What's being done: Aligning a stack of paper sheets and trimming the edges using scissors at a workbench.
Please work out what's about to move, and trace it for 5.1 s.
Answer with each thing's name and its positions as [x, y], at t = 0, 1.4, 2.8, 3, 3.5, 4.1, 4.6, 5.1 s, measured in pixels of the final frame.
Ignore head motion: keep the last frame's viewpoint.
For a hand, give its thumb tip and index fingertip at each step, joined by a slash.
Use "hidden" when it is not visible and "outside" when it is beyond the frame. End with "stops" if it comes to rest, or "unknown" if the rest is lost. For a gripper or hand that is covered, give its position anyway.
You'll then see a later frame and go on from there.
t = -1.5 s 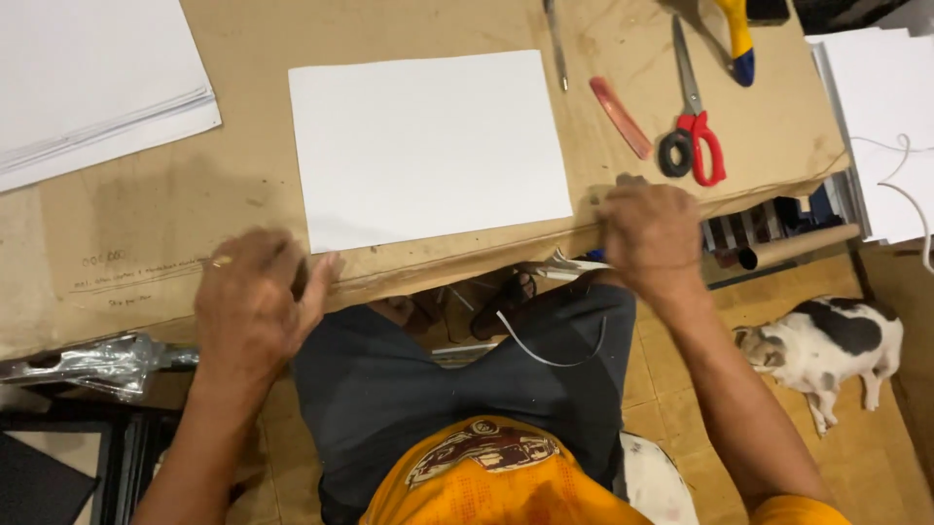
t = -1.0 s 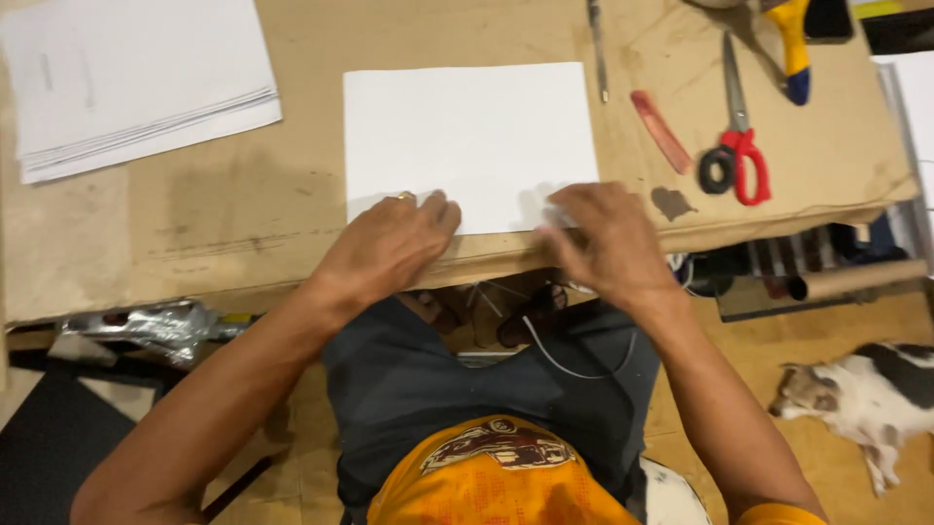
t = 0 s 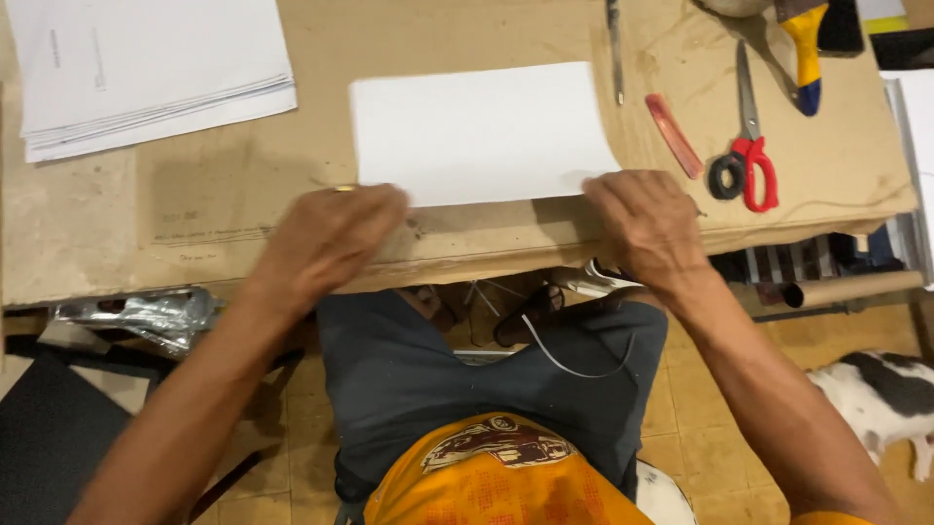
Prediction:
thin white paper stack marked G: [480, 136] [412, 197] [470, 199] [478, 202] [481, 205] [483, 214] [483, 215] [505, 248]
scissors with red and black handles: [750, 140] [753, 167] [605, 387] [597, 385] [593, 382] [589, 388] [588, 390] [598, 375]
left hand: [384, 214]/[391, 216] [372, 256]/[391, 256] [547, 301]/[534, 288] [558, 309]/[536, 284] [559, 319]/[539, 295] [560, 321]/[544, 307] [561, 323]/[547, 310] [539, 352]/[520, 340]
right hand: [589, 206]/[593, 191] [742, 206]/[765, 201] [607, 439]/[592, 460] [598, 434]/[576, 445] [590, 429]/[572, 443] [569, 435]/[583, 455] [564, 434]/[580, 455] [577, 416]/[576, 439]

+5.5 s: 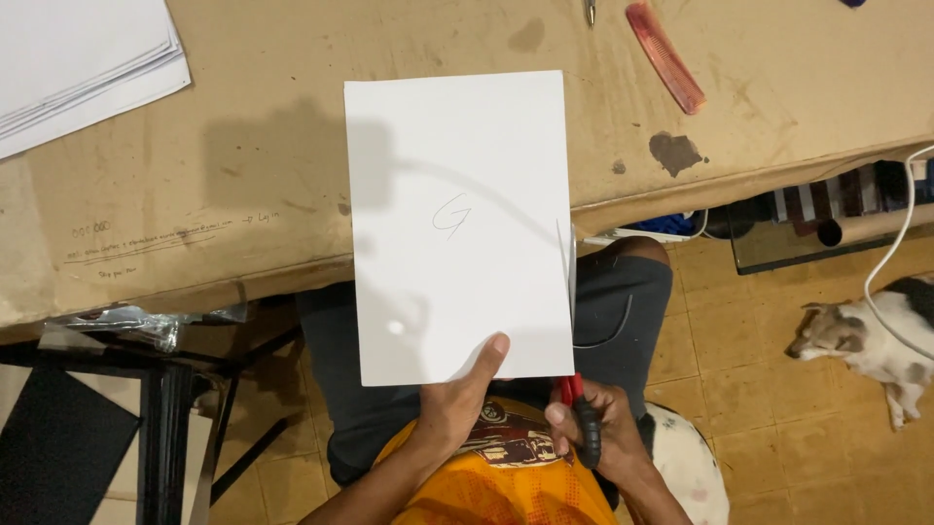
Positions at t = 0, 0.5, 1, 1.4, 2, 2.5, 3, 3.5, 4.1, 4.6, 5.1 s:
thin white paper stack marked G: [461, 225] [464, 228] [464, 226] [464, 229] [465, 237] [475, 258] [480, 277] [482, 277] [487, 307] [485, 309] [485, 330]
scissors with red and black handles: [572, 365] [575, 368] [579, 368] [578, 373] [576, 373] [582, 370] [585, 364] [584, 366] [591, 354] [591, 358] [593, 345]
left hand: [503, 343]/[493, 336] [506, 346]/[485, 313] [484, 349]/[445, 399] [484, 343]/[469, 335] [485, 348]/[458, 321] [484, 369]/[422, 352] [483, 383]/[419, 369] [487, 386]/[430, 366] [487, 413]/[414, 390] [482, 419]/[406, 400] [477, 440]/[416, 377]
right hand: [545, 408]/[555, 422] [546, 411]/[561, 427] [567, 416]/[563, 433] [562, 421]/[565, 441] [547, 413]/[571, 437] [550, 419]/[542, 396] [566, 407]/[543, 396] [552, 415]/[544, 397] [549, 399]/[548, 381] [543, 402]/[544, 381] [542, 393]/[542, 371]

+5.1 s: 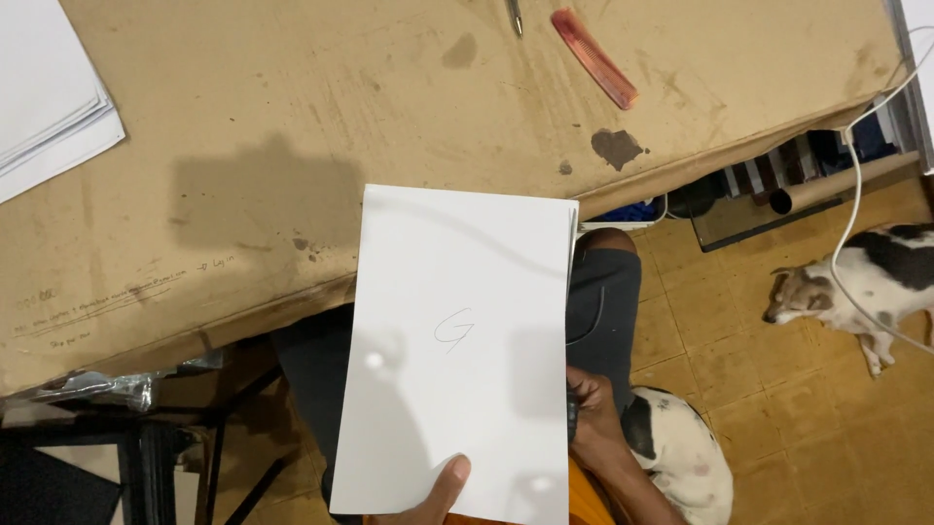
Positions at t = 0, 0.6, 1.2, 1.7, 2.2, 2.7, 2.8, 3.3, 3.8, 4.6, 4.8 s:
thin white paper stack marked G: [460, 347] [457, 356] [349, 236] [381, 241] [382, 236] [383, 241] [383, 242] [387, 245] stops
scissors with red and black handles: [568, 347] [569, 345] [606, 387] [604, 393] [571, 393] [562, 386] stops
left hand: [465, 459]/[398, 405] [433, 456]/[381, 425] [295, 399]/[307, 343] [450, 312]/[445, 304] [521, 294]/[495, 264] [520, 300]/[497, 271] [520, 301]/[502, 276] [527, 308]/[510, 286] stops
right hand: [524, 402]/[522, 379] [529, 396]/[526, 373] [590, 405]/[579, 407] [595, 441]/[588, 442] [580, 450]/[562, 450] [566, 442]/[561, 456] [562, 439]/[555, 446] [557, 437]/[553, 443] [554, 433]/[557, 446] [559, 438]/[556, 449] [552, 435]/[557, 452]

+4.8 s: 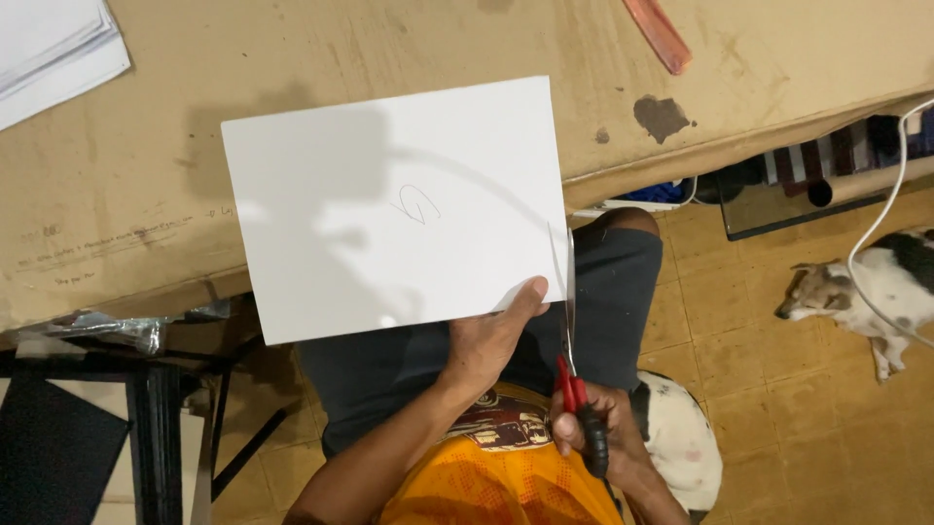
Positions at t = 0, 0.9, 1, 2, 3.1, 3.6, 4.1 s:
thin white paper stack marked G: [401, 209] [401, 211] [402, 212] [403, 215] [415, 240] stops
left hand: [541, 287]/[527, 266] [541, 289]/[526, 265] [541, 288]/[524, 263] [542, 290]/[527, 270] [503, 312]/[502, 306] [505, 314]/[495, 310] [487, 321]/[486, 308]
right hand: [552, 415]/[556, 432] [560, 420]/[556, 430] [556, 415]/[563, 438] [546, 416]/[563, 430] [544, 398]/[554, 409] [539, 395]/[566, 423] [537, 397]/[561, 419]

